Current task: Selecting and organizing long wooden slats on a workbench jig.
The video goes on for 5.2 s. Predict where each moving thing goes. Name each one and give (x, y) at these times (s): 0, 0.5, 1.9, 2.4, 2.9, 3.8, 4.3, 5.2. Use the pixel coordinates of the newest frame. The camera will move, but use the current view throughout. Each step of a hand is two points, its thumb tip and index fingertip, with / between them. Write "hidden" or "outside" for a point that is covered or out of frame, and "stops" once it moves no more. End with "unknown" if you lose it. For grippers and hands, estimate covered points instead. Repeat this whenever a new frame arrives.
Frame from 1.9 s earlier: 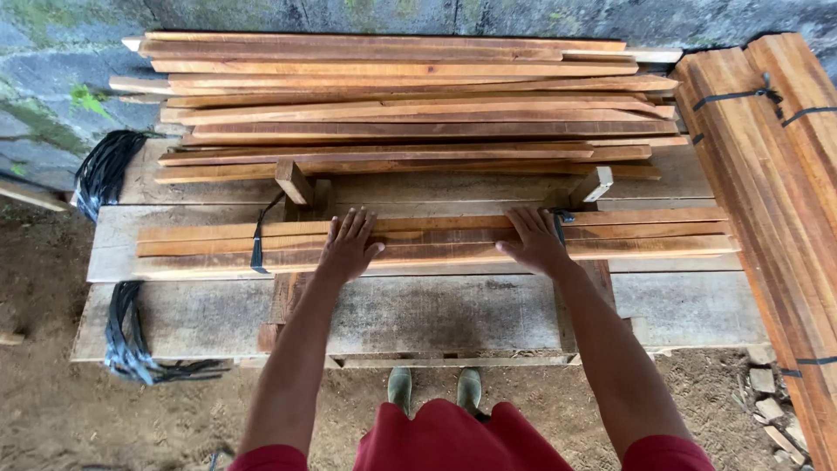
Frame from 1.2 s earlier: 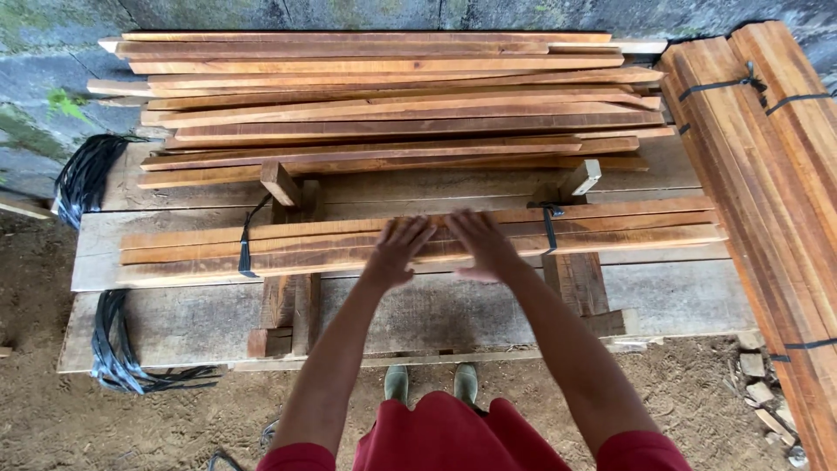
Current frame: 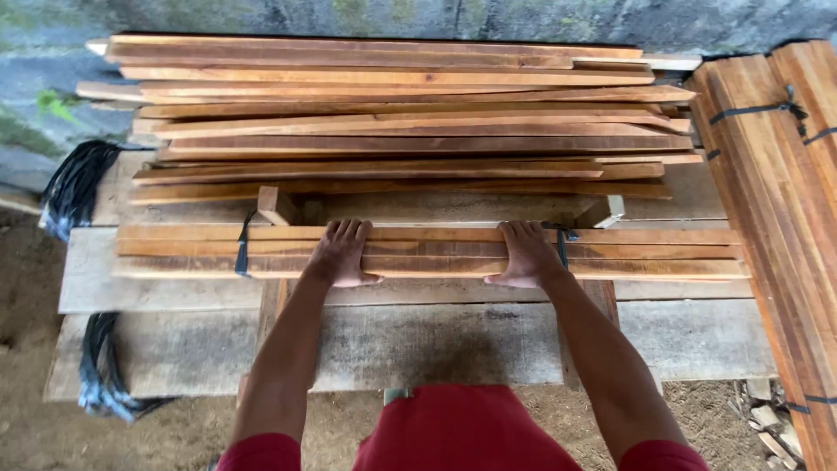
bundle of wooden slats tied with black straps: (432, 253) (434, 246) (446, 250) (473, 229) (545, 256) (797, 321) (833, 333) (835, 313)
left hand: (372, 282)/(369, 228) (377, 275)/(371, 219) (382, 261)/(378, 267) (408, 223)/(373, 216) (483, 228)/(442, 215) (798, 254)/(700, 230) (823, 265)/(735, 254) outside/(762, 240)
right hand: (491, 282)/(500, 228) (491, 278)/(501, 222) (489, 239)/(527, 252) (565, 242)/(604, 227) (641, 302)/(670, 294) outside outside outside

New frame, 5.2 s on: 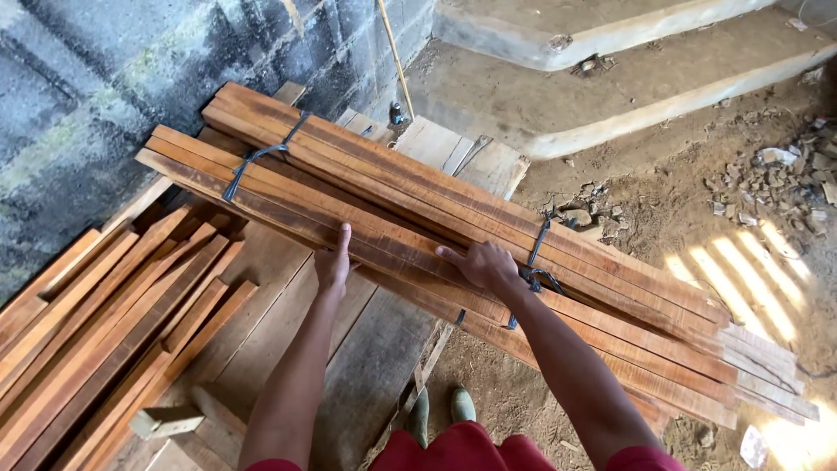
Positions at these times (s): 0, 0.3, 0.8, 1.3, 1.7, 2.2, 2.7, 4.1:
bundle of wooden slats tied with black straps: (399, 253) (410, 245) (414, 237) (407, 228) (408, 225) (403, 232) (407, 225) (421, 214)
left hand: (347, 220)/(335, 244) (383, 235)/(342, 228) (387, 232)/(341, 226) (374, 224)/(340, 211) (371, 214)/(363, 233) (374, 217)/(350, 222) (391, 215)/(347, 212) (440, 221)/(431, 196)
right hand: (441, 253)/(472, 272) (444, 259)/(462, 240) (438, 280)/(447, 219) (430, 262)/(441, 219) (429, 249)/(439, 227) (432, 255)/(430, 222) (432, 256)/(435, 206) (452, 246)/(446, 199)

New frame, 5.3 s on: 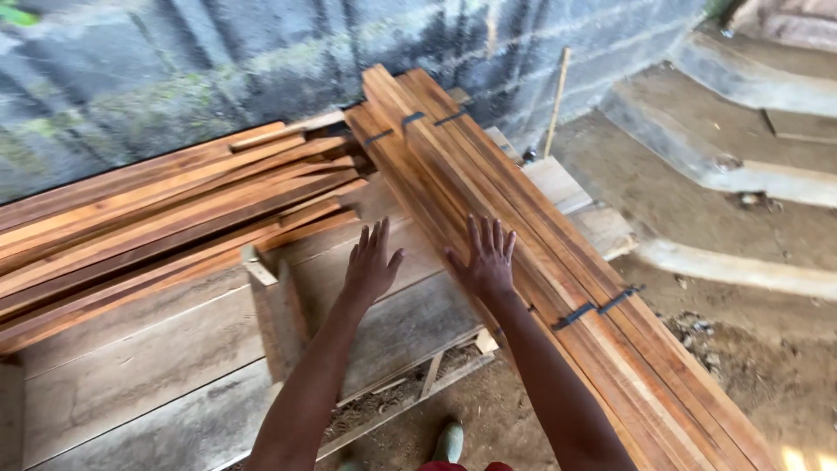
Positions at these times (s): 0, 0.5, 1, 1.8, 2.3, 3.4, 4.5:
long wooden slat with tapered end: (157, 279) (157, 279) (157, 279) (157, 279) (157, 279) (172, 338) (167, 295)
left hand: (404, 253)/(387, 221) (283, 302)/(264, 268) (100, 400)/(69, 365) outside (5, 372)/outside (63, 361)/(52, 338) (10, 346)/outside
right hand: (442, 251)/(468, 215) (318, 286)/(343, 240) (154, 375)/(172, 320) (109, 334)/(116, 289) (131, 304)/(146, 266) (175, 293)/(177, 269) (205, 251)/(191, 236)

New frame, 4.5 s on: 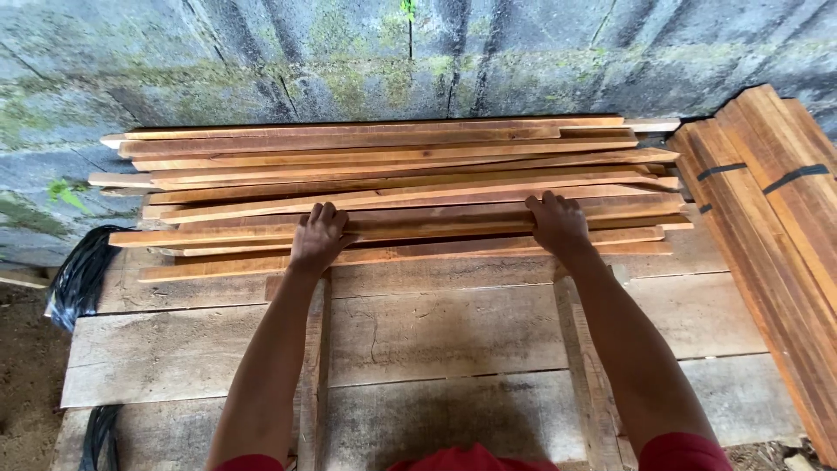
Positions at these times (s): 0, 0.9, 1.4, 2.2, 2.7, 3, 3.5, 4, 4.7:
long wooden slat with tapered end: (405, 225) (417, 266) (425, 287) (429, 303) (428, 312) (427, 333) (431, 375) (429, 395) (428, 403)
left hand: (354, 240)/(341, 222) (363, 302)/(343, 268) (371, 311)/(361, 282) (390, 311)/(374, 303) (390, 322)/(372, 317) (389, 348)/(370, 340) (384, 401)/(364, 388) (386, 417)/(369, 411) (361, 436)/(337, 428)
right hand: (535, 224)/(533, 205) (519, 286)/(536, 260) (509, 302)/(523, 274) (501, 313)/(513, 299) (502, 323)/(516, 312) (502, 344)/(519, 331) (507, 404)/(523, 385) (509, 428)/(526, 408) (532, 438)/(537, 425)

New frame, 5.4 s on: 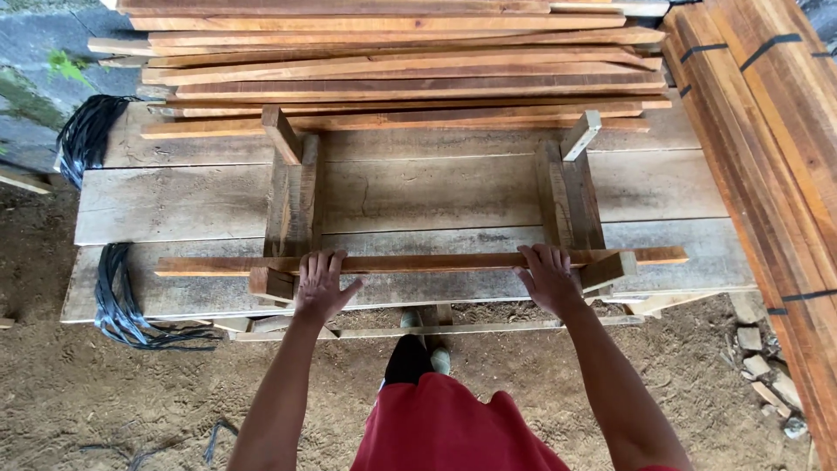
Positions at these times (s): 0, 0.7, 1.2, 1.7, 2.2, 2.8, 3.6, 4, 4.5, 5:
long orange wooden slat: (396, 120) (396, 120) (396, 120) (396, 120) (396, 120) (396, 120) (396, 120) (396, 120) (387, 129) (392, 98)
left hand: (364, 285)/(343, 256) (360, 275)/(344, 257) (356, 266)/(347, 257) (364, 272)/(352, 251) (415, 263)/(415, 252) (340, 254)/(337, 266) (344, 171)/(345, 145) (344, 155)/(341, 129) (334, 142)/(335, 136) (338, 124)/(331, 92)
right hand: (516, 270)/(520, 247) (517, 270)/(521, 252) (518, 263)/(522, 253) (507, 271)/(515, 247) (452, 264)/(453, 262) (519, 243)/(529, 263) (504, 167)/(509, 153) (500, 145)/(496, 117) (489, 142)/(489, 126) (517, 106)/(520, 90)

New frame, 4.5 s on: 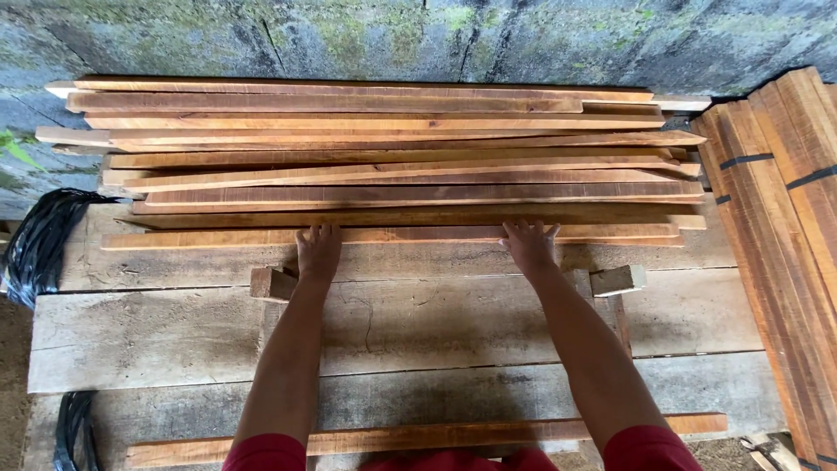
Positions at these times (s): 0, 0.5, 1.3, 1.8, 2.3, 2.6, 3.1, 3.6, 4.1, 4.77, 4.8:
long orange wooden slat: (392, 235) (402, 228) (425, 379) (433, 452) (429, 446) (428, 435) (428, 432) (429, 435) (427, 421) (423, 431) (428, 434)
left hand: (331, 239)/(332, 231) (337, 233)/(330, 208) (346, 365)/(317, 346) (366, 443)/(347, 417) (360, 428)/(345, 407) (326, 424)/(320, 407) (323, 424)/(315, 403) (329, 418)/(319, 402) (318, 416)/(313, 397) (325, 413)/(317, 391) (326, 416)/(317, 396)
right hand: (505, 242)/(506, 225) (542, 225)/(549, 214) (556, 356)/(573, 336) (547, 425)/(551, 400) (538, 438)/(535, 405) (553, 429)/(553, 399) (558, 423)/(553, 396) (552, 422)/(551, 398) (560, 411)/(556, 386) (558, 427)/(559, 403) (556, 429)/(555, 403)

